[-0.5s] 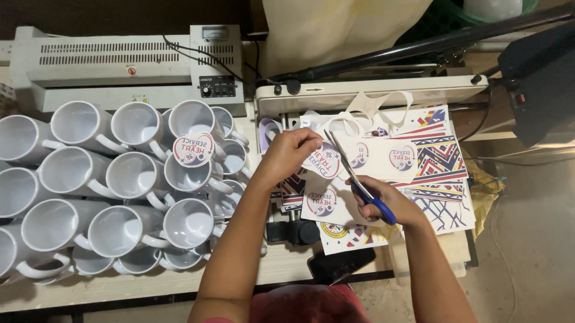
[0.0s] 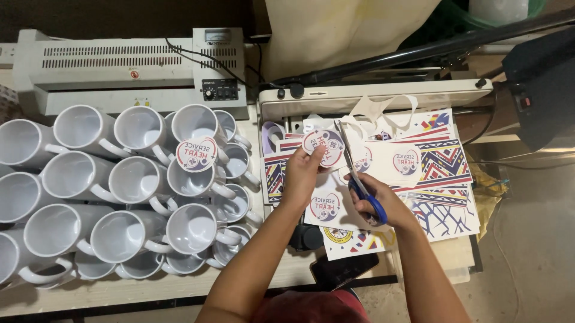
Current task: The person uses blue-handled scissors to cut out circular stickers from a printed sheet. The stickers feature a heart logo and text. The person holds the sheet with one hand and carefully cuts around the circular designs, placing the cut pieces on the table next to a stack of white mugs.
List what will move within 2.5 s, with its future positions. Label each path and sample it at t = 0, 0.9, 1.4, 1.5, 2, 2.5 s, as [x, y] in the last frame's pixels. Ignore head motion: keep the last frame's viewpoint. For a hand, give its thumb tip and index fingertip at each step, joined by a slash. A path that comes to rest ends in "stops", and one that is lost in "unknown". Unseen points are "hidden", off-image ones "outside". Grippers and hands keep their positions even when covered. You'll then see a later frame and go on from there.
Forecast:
round heart logo sticker: [323, 148] [322, 147] [321, 152] [320, 152] [318, 153] [263, 137]
left hand: [322, 146]/[325, 143] [318, 143]/[323, 141] [319, 149]/[322, 153] [318, 149]/[320, 154] [315, 149]/[317, 156] [243, 139]/[258, 115]

